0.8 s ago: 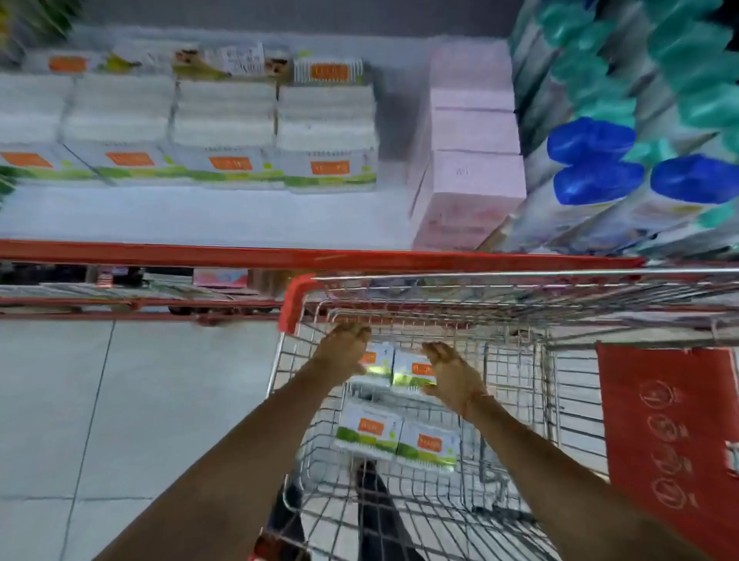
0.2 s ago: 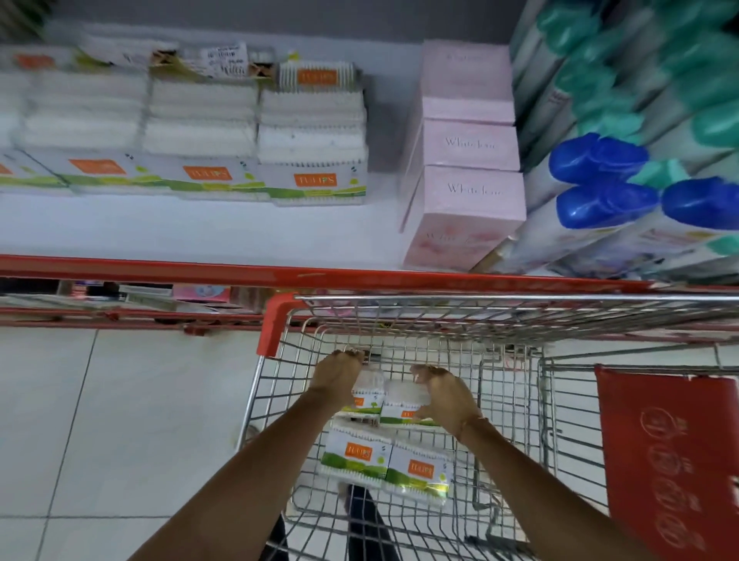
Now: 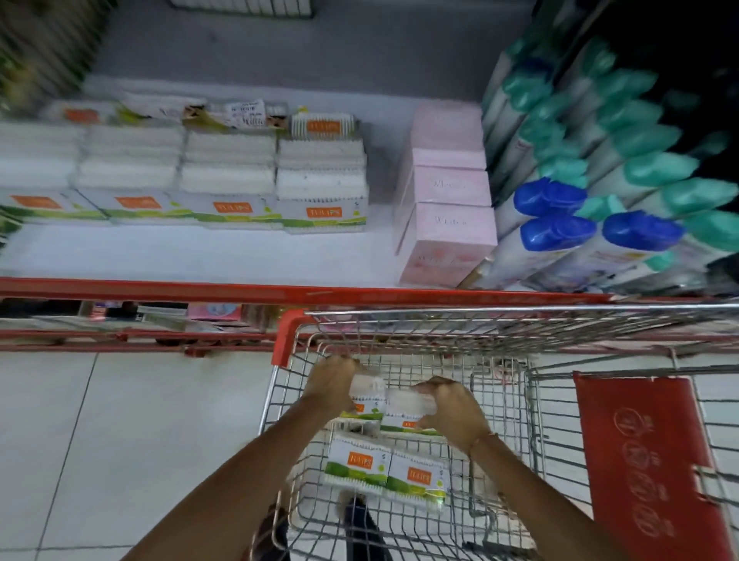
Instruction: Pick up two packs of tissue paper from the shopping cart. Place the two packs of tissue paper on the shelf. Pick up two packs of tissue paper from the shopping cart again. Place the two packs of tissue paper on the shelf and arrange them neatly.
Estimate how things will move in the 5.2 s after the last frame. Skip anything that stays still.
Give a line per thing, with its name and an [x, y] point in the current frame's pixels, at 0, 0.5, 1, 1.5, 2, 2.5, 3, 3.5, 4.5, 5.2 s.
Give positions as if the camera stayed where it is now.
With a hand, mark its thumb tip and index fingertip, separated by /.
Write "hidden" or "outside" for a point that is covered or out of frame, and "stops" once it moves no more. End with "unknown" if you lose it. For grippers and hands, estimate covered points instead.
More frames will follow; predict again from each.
white tissue pack with orange and green label: [363, 398] [275, 362] outside outside outside outside stops
white tissue pack with orange and green label: [410, 413] [391, 364] [198, 243] [157, 246] [138, 248] [131, 240] stops
white tissue pack with orange and green label: [358, 462] [358, 462] [358, 462] [358, 462] [358, 462] [358, 462] [358, 461] [364, 471] [247, 291] [240, 254]
white tissue pack with orange and green label: [417, 478] [417, 478] [417, 478] [417, 478] [417, 478] [417, 478] [413, 475] [407, 486] [346, 312] [317, 258]
left hand: [356, 407]/[358, 370] [288, 382]/[300, 311] [14, 259]/[11, 188] outside/[11, 206] [21, 256]/[22, 191] [287, 329]/[293, 325] [359, 451]/[364, 419] [355, 473]/[378, 436] [226, 315]/[239, 241] [218, 272]/[231, 209]
right hand: [413, 426]/[412, 385] [388, 400]/[389, 335] [142, 261]/[161, 195] [102, 256]/[114, 205] [88, 255]/[99, 204] [317, 359]/[316, 356] [414, 487]/[422, 446] [414, 492]/[421, 453] [340, 337]/[349, 266] [318, 270]/[320, 218]

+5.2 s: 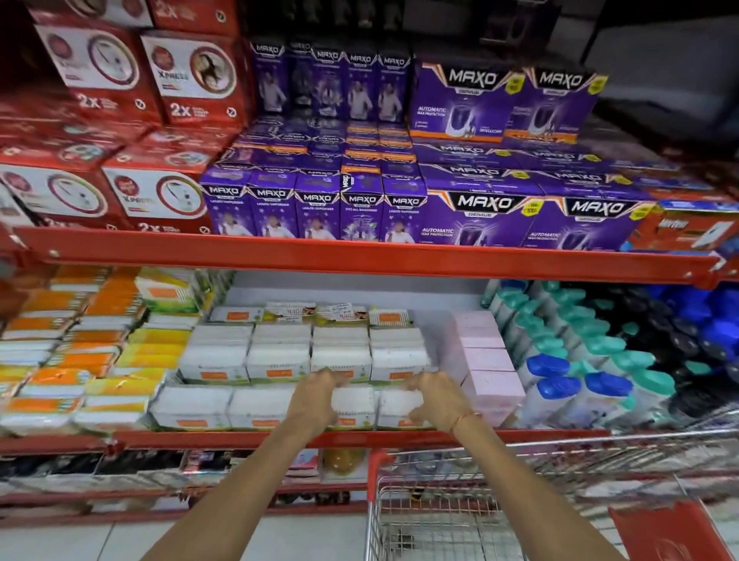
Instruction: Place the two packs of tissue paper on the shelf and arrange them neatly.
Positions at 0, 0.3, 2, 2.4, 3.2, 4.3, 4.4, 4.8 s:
white tissue pack with orange and green label: [192, 407] [192, 407] [192, 407] [192, 407] [192, 407] [214, 384] [213, 382] [205, 383]
white tissue pack with orange and green label: [260, 407] [260, 407] [260, 407] [260, 407] [260, 407] [273, 387] stops
white tissue pack with orange and green label: [350, 407] [333, 408] [340, 404] [343, 403] [339, 384] stops
white tissue pack with orange and green label: [403, 408] [388, 408] [403, 409] [410, 405] [399, 383] [391, 382] stops
left hand: [341, 421]/[347, 376] [327, 413]/[323, 380] [278, 399]/[277, 417] [341, 394]/[333, 405] [334, 379]/[331, 401] [232, 417]/[233, 326] [242, 421]/[243, 322] [350, 409]/[343, 323]
right hand: [410, 417]/[404, 380] [371, 404]/[376, 381] [304, 404]/[301, 417] [404, 399]/[406, 415] [385, 362]/[386, 392] [254, 401]/[275, 320] [254, 403]/[279, 319] [381, 405]/[392, 316]

